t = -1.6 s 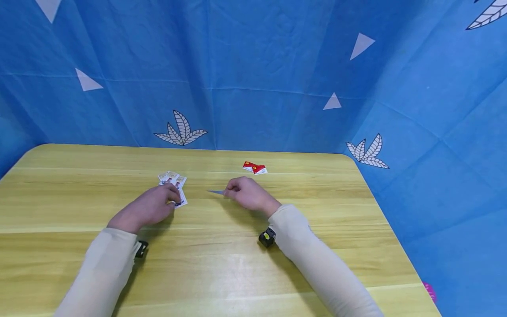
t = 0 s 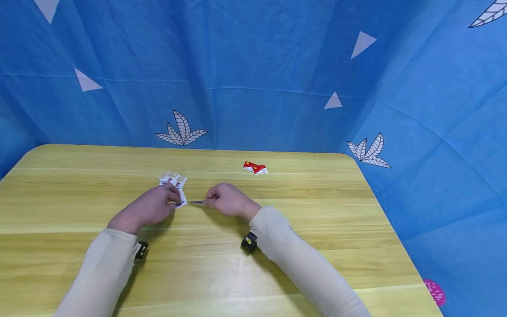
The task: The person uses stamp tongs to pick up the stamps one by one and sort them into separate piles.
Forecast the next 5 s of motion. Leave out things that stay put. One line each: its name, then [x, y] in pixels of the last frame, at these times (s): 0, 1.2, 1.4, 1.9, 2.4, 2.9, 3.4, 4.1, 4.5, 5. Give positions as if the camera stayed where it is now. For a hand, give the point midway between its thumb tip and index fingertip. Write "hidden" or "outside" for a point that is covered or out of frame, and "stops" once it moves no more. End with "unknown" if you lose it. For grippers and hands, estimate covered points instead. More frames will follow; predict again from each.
metal stamp tongs: [199, 203] [199, 203] [199, 202] [204, 199] [210, 196] [220, 194] [231, 192] [248, 188] [252, 187] [260, 188]
white illustrated stamp: [181, 199] [181, 198] [181, 198] [183, 196] [189, 193] [199, 189] [209, 185] [226, 181] [232, 180] [239, 181]
left hand: [183, 205] [182, 205] [183, 205] [173, 196] [168, 200] stops
right hand: [208, 204] [208, 204] [207, 203] [213, 201] [219, 199] [228, 196] [238, 194] [254, 192] [260, 191] [268, 192]

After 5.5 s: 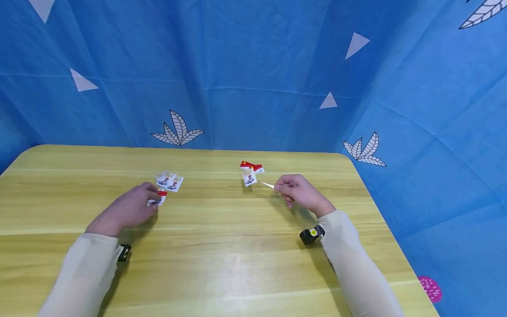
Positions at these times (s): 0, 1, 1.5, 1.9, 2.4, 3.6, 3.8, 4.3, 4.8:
metal stamp tongs: [270, 186] [287, 184] [302, 182] [310, 181] [318, 181] [342, 187] [344, 188] [344, 191] [347, 192]
white illustrated stamp: [250, 177] [267, 173] [282, 170] [290, 168] [299, 169] [323, 174] [326, 175] stops
right hand: [277, 190] [294, 187] [306, 185] [315, 185] [324, 186] [344, 191] [348, 193] stops

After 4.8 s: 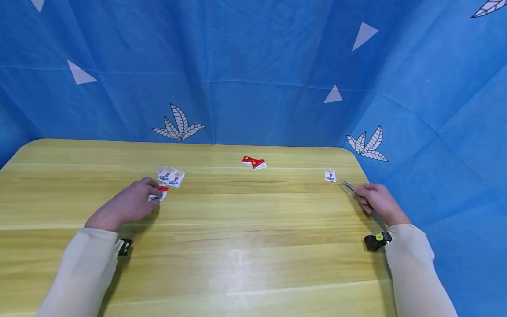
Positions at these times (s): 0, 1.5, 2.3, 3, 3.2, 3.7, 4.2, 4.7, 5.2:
metal stamp tongs: [350, 188] [292, 172] [261, 174] [234, 177] [227, 181] [214, 182] [201, 187] [191, 192] [181, 196]
right hand: [354, 191] [299, 177] [268, 178] [243, 182] [236, 184] [222, 185] [210, 191] [200, 195] [191, 198]

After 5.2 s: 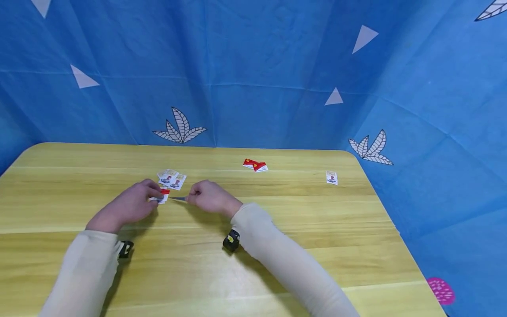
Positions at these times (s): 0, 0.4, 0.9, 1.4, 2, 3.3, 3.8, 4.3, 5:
metal stamp tongs: [181, 199] [178, 200] [178, 201] [178, 200] [183, 197] [235, 184] [246, 181] [257, 180] [267, 175]
red and white stamp: [164, 193] [164, 193] [164, 193] [163, 192] [162, 191] [215, 176] [226, 172] [237, 170] [250, 165]
right hand: [191, 201] [188, 201] [188, 202] [187, 202] [191, 199] [244, 188] [255, 184] [265, 183] [274, 179]

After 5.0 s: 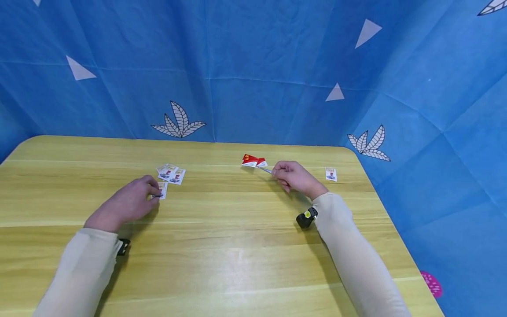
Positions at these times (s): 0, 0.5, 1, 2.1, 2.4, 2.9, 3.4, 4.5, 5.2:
metal stamp tongs: [268, 171] [268, 172] [270, 174] [260, 175] [254, 179] [236, 186] [222, 186] [195, 191] [183, 194]
right hand: [274, 175] [274, 176] [278, 179] [268, 181] [262, 184] [244, 189] [231, 190] [204, 195] [192, 198]

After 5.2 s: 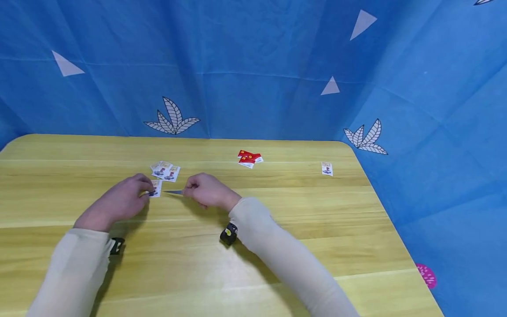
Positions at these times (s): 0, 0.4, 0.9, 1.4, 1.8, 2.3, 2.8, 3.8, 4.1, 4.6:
metal stamp tongs: [177, 192] [173, 196] [172, 196] [172, 197] [171, 197] [176, 197] [188, 195] [217, 190] [220, 188] [227, 187]
white illustrated stamp: [155, 188] [155, 188] [155, 188] [156, 189] [155, 189] [156, 191] [166, 187] [196, 180] [199, 179] [206, 177]
left hand: [156, 194] [154, 196] [156, 195] [156, 194] [156, 194] [152, 187] [160, 176] [170, 175] stops
right hand: [187, 195] [182, 199] [181, 198] [180, 200] [181, 200] [185, 200] [198, 197] [225, 193] [228, 191] [234, 191]

